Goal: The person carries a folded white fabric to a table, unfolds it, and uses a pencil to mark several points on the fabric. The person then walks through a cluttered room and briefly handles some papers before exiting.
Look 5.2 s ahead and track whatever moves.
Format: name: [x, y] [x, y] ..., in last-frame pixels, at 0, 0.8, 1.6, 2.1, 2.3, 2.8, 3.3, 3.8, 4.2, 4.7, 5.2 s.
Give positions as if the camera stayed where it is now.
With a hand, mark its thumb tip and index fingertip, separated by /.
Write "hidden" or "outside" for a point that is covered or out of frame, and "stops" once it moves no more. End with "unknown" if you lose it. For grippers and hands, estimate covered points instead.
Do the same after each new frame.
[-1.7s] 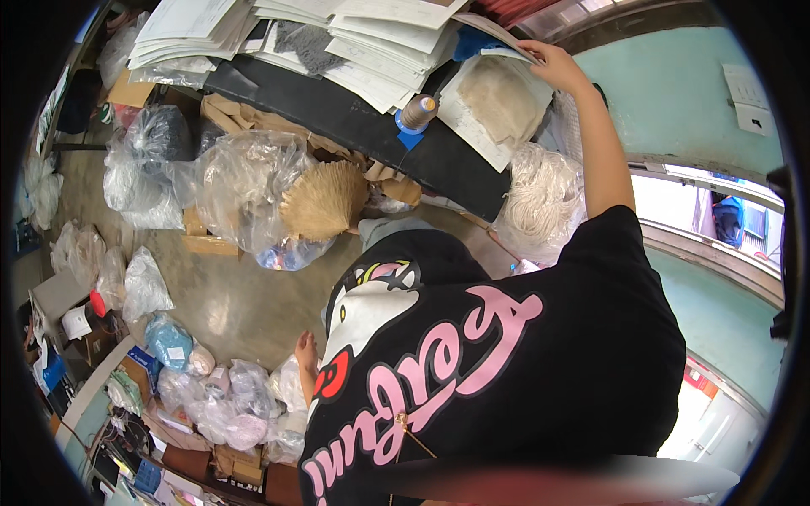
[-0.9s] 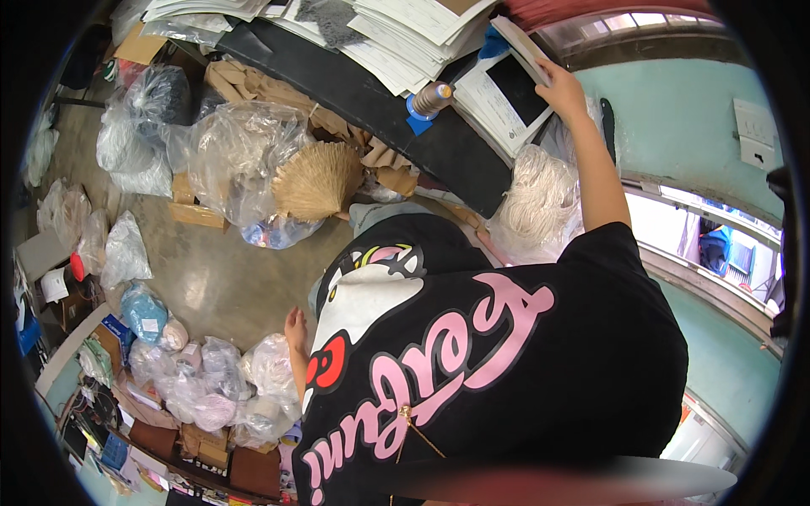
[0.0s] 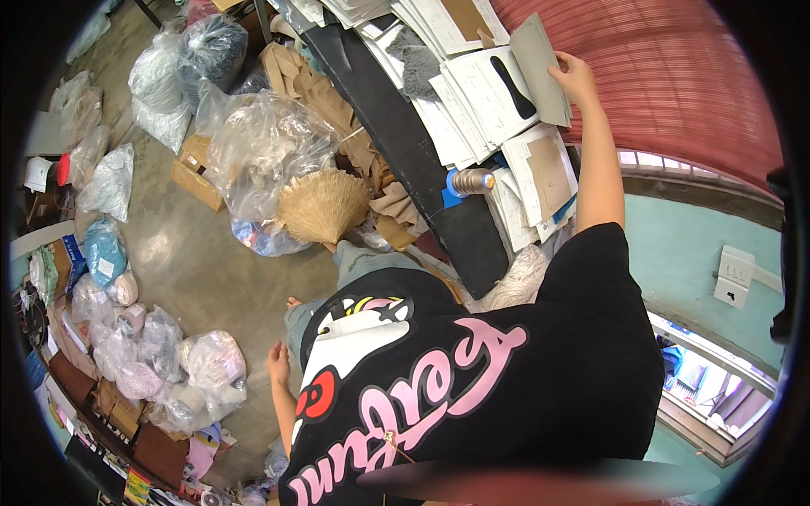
bunch of white fabric sample cards with brown swatch: [540, 70] [517, 77] [511, 68] stops
left hand: [283, 345]/[279, 340] [293, 350]/[290, 345] [304, 355]/[300, 351] [314, 364]/[312, 361] [311, 358]/[308, 355] [321, 368]/[318, 365] [311, 369]/[309, 367] [327, 367]/[325, 366] [349, 370]/[348, 370] [369, 403]/[368, 400] [426, 381]/[425, 376]
right hand: [546, 68]/[548, 53] [515, 77]/[518, 50] outside outside outside outside outside outside [285, 76]/[269, 50] [281, 320]/[281, 310] [261, 367]/[256, 361]

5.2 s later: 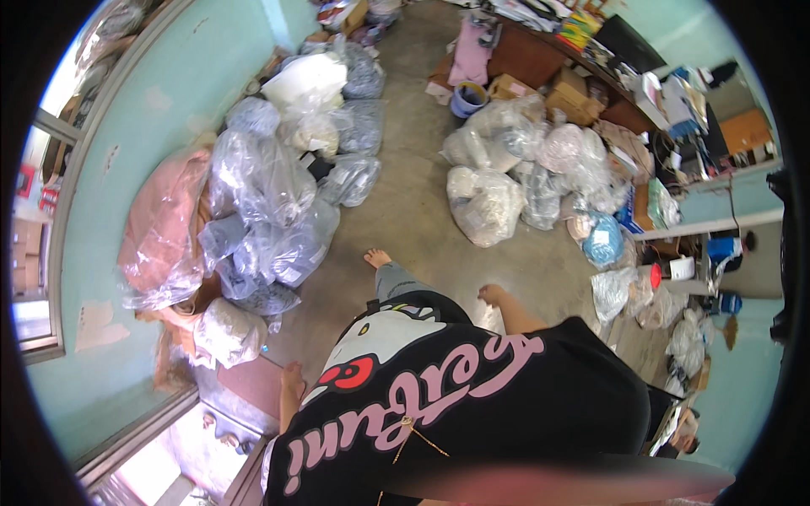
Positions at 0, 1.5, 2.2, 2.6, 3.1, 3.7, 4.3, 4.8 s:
metal door with glass pane: [139, 478] [139, 478] outside outside outside outside outside outside
left hand: [302, 366]/[301, 363] [261, 454]/[264, 452] [241, 449]/[249, 445] outside outside outside outside outside/[167, 500]
right hand: [474, 298]/[475, 292] [169, 399]/[171, 397] outside outside [119, 477]/[121, 478] outside outside outside

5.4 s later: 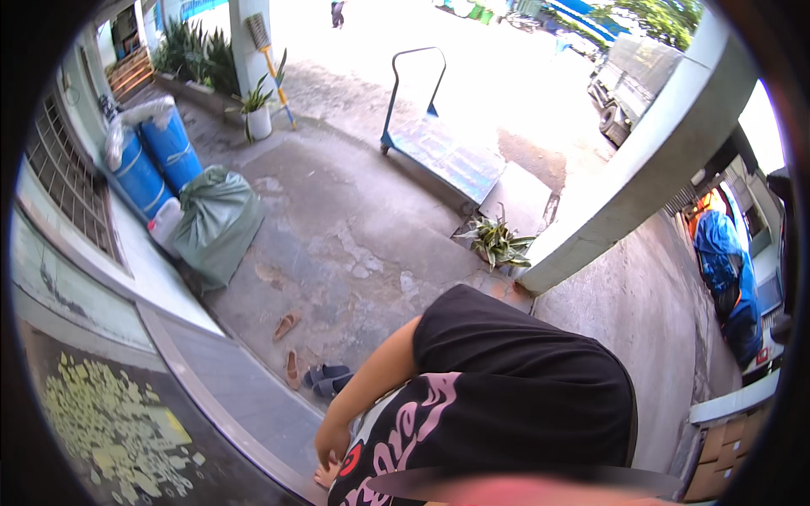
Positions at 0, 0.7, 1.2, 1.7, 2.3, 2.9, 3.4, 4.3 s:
metal door with glass pane: [171, 398] [183, 393] [191, 399] [217, 437] [207, 435] outside stops
left hand: [334, 448]/[325, 448] [348, 459]/[338, 460] [345, 453]/[337, 455] [325, 477]/[345, 482] [341, 476]/[358, 491] [324, 312]/[322, 319] [284, 221]/[280, 231] [335, 58]/[335, 62]
right hand: [337, 454]/[325, 464] [459, 382]/[453, 376] [501, 359]/[498, 353] [506, 362]/[503, 359] [445, 302]/[440, 297] [435, 240]/[433, 240] [430, 211]/[432, 214] [400, 45]/[408, 53]

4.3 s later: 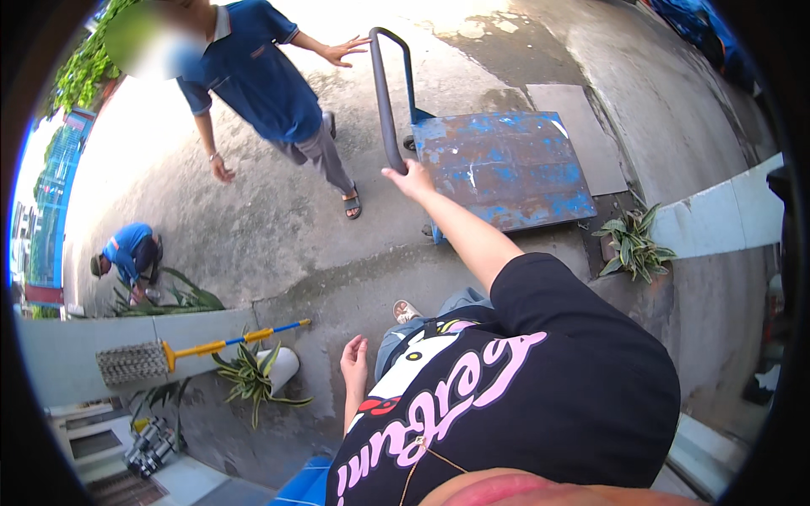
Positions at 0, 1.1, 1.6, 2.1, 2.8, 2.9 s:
left hand: [363, 343]/[362, 337] [394, 121]/[390, 122] [398, 126]/[401, 127] [400, 121]/[403, 122] stops
right hand: [388, 170]/[410, 162] [374, 162]/[395, 166] [409, 131]/[420, 145] [408, 129]/[419, 143] stops

